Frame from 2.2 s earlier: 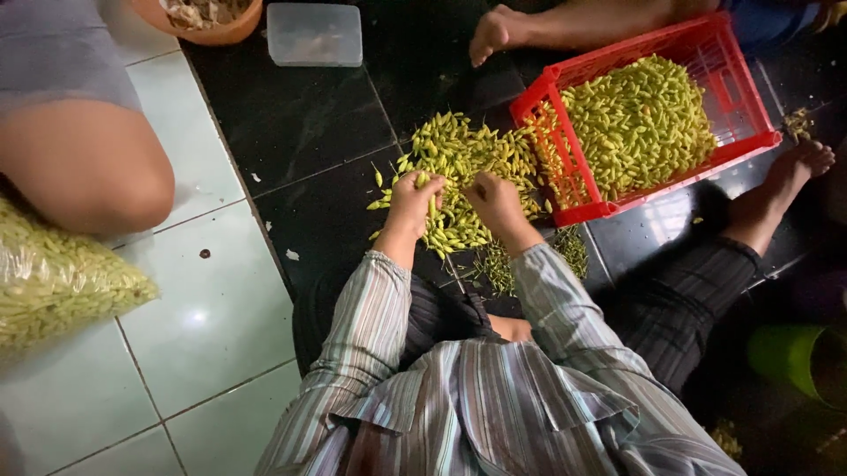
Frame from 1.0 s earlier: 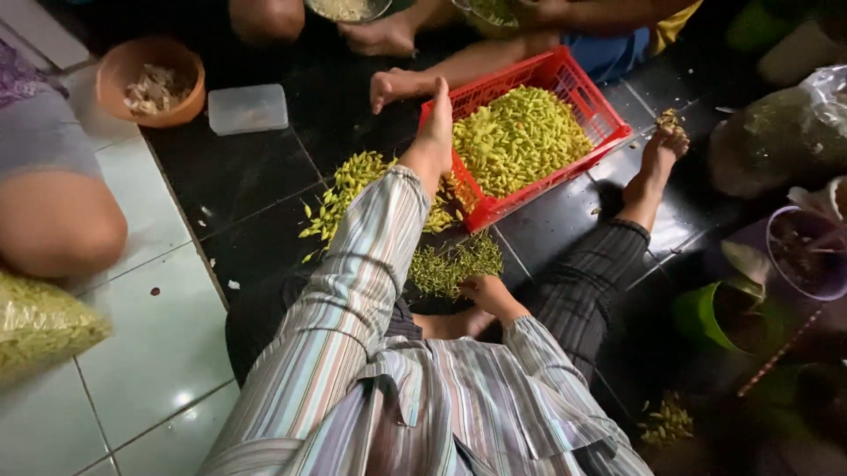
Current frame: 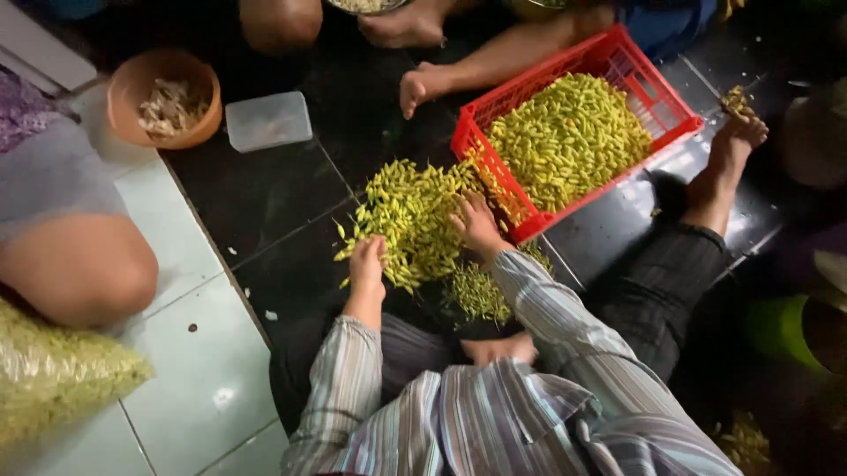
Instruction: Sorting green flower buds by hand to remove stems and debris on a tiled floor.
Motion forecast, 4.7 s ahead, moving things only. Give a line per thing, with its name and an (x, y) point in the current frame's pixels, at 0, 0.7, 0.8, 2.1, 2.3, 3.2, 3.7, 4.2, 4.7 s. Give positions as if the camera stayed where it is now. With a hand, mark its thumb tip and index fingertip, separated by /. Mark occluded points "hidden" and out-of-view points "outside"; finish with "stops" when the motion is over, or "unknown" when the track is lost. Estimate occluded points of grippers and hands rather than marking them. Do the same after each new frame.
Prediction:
pile of green buds: (413, 218) (399, 209) (401, 213) (408, 217) (410, 216) (397, 219) (399, 234) (410, 239) (414, 228)
left hand: (378, 236)/(383, 242) (385, 239)/(392, 242) (387, 240)/(393, 242) (389, 238)/(396, 242) (389, 238)/(396, 241) (373, 234)/(380, 235) (366, 237)/(367, 239) (363, 233)/(364, 237) (361, 224)/(364, 227)
right hand: (447, 216)/(455, 197) (421, 218)/(429, 194) (435, 199)/(447, 174) (464, 228)/(480, 203) (462, 238)/(477, 213) (401, 220)/(402, 209) (375, 201)/(376, 181) (443, 237)/(443, 226) (426, 277)/(416, 243)

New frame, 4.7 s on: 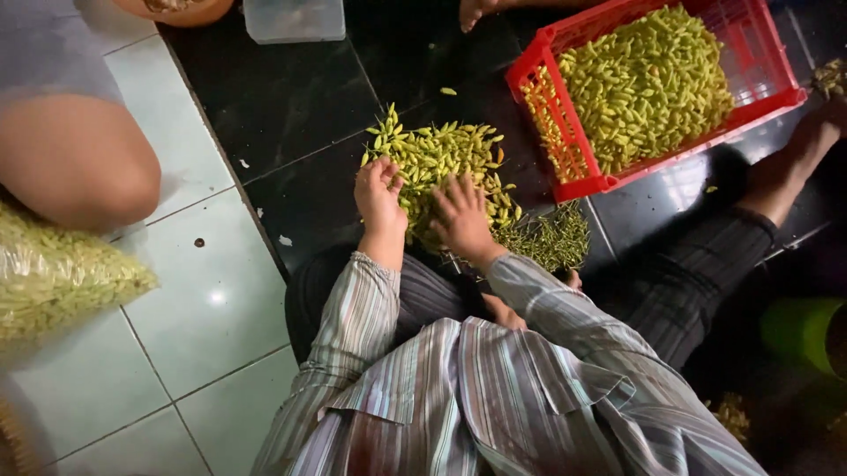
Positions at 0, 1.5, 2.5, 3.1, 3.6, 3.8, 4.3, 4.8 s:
left hand: (377, 160)/(380, 163) (386, 158)/(389, 161) (491, 241)/(482, 231) (481, 249)/(477, 249) (469, 229)/(469, 236) (472, 230)/(470, 234) (489, 250)/(484, 244) (477, 245)/(471, 241)
right hand: (438, 226)/(432, 188) (523, 166)/(523, 159) (489, 229)/(492, 226) (486, 237)/(493, 244) (509, 198)/(515, 195) (512, 210)/(518, 203) (494, 239)/(498, 243) (483, 234)/(490, 237)

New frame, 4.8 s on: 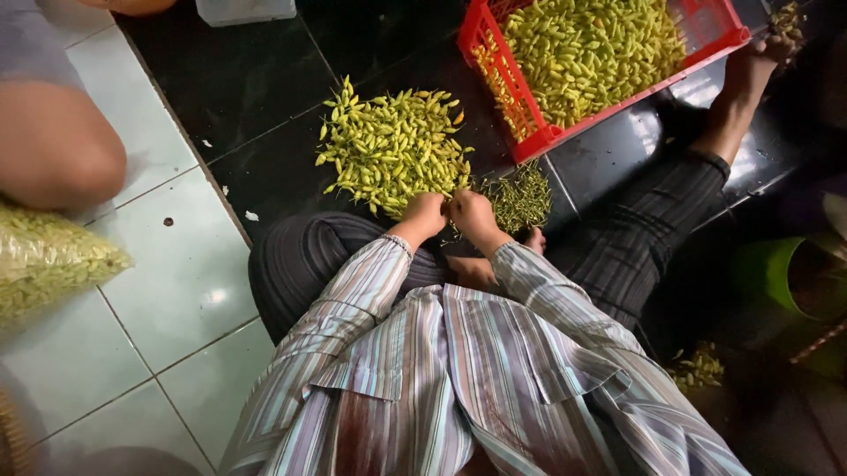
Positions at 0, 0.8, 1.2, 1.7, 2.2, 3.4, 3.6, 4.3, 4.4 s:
left hand: (447, 216)/(441, 212) (450, 201)/(449, 199) (440, 200)/(438, 203) (436, 189)/(439, 193) (447, 193)/(445, 187) (449, 183)/(448, 179) (451, 183)/(449, 180) (441, 180)/(446, 178) (440, 178)/(447, 179)
right hand: (452, 204)/(459, 206) (452, 208)/(459, 208) (466, 208)/(473, 207) (451, 174)/(455, 170) (454, 180)/(458, 189) (456, 183)/(457, 179) (457, 185)/(458, 186) (475, 185)/(485, 181) (470, 184)/(483, 179)

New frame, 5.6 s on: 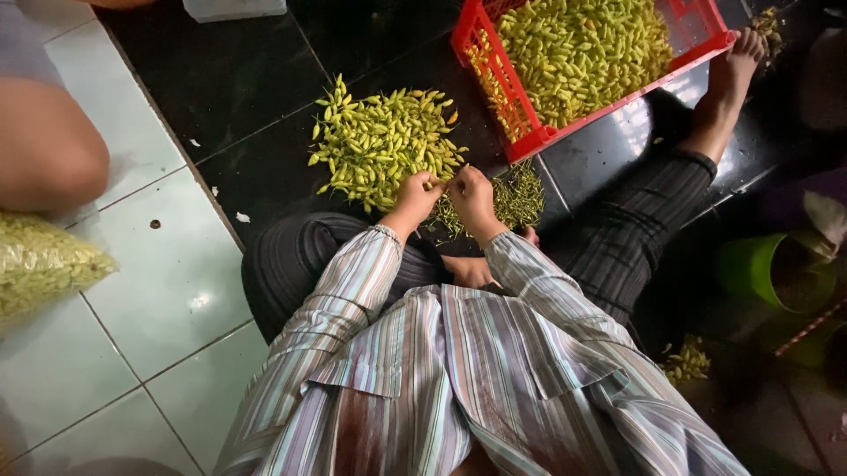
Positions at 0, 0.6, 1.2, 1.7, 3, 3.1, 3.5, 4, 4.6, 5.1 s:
right hand: (450, 181)/(454, 185) (456, 185)/(458, 186) (449, 194)/(448, 181) (452, 183)/(451, 185) (450, 169)/(459, 166) (443, 178)/(449, 171) (448, 188)/(449, 189) (458, 177)/(463, 178) (455, 185)/(456, 176) (448, 183)/(453, 186)

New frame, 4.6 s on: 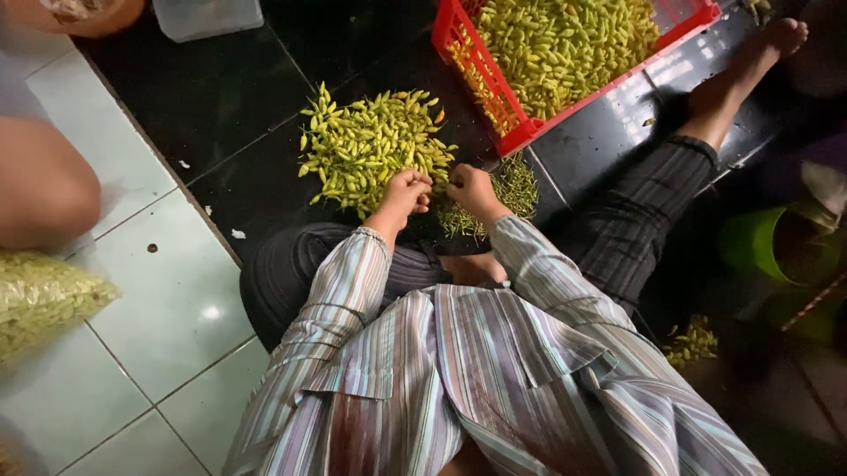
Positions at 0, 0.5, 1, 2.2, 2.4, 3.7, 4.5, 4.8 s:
left hand: (429, 185)/(428, 182) (439, 195)/(438, 189) (436, 182)/(434, 186) (431, 180)/(429, 181) (412, 164)/(412, 168) (423, 167)/(420, 170) (417, 166)/(416, 164) (424, 162)/(426, 164)
right hand: (450, 187)/(450, 179) (442, 186)/(447, 188) (449, 174)/(453, 182) (435, 188)/(440, 184) (445, 170)/(452, 171) (436, 172)/(439, 173) (439, 164)/(443, 158) (427, 167)/(428, 162)

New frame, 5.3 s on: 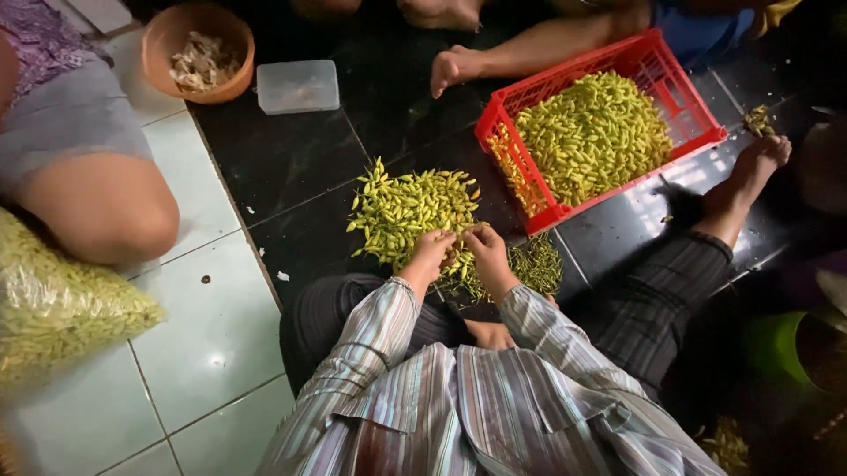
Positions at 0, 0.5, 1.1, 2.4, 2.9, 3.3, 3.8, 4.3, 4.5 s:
handful of green buds: (447, 249) (453, 246) (450, 251) (445, 237) (477, 217) hidden hidden hidden hidden
left hand: (455, 232)/(454, 234) (463, 237)/(461, 234) (462, 234)/(460, 240) (446, 214)/(451, 222) (480, 193)/(482, 200) (484, 138)/(493, 136) (424, 223)/(429, 230) (446, 225)/(446, 229) (456, 234)/(453, 232)
right hand: (463, 232)/(465, 235) (468, 227)/(469, 229) (481, 235)/(487, 232) (457, 235)/(459, 228) (504, 273)/(504, 272) (519, 257)/(522, 252) (481, 223)/(488, 220) (468, 225)/(472, 219) (453, 231)/(457, 229)

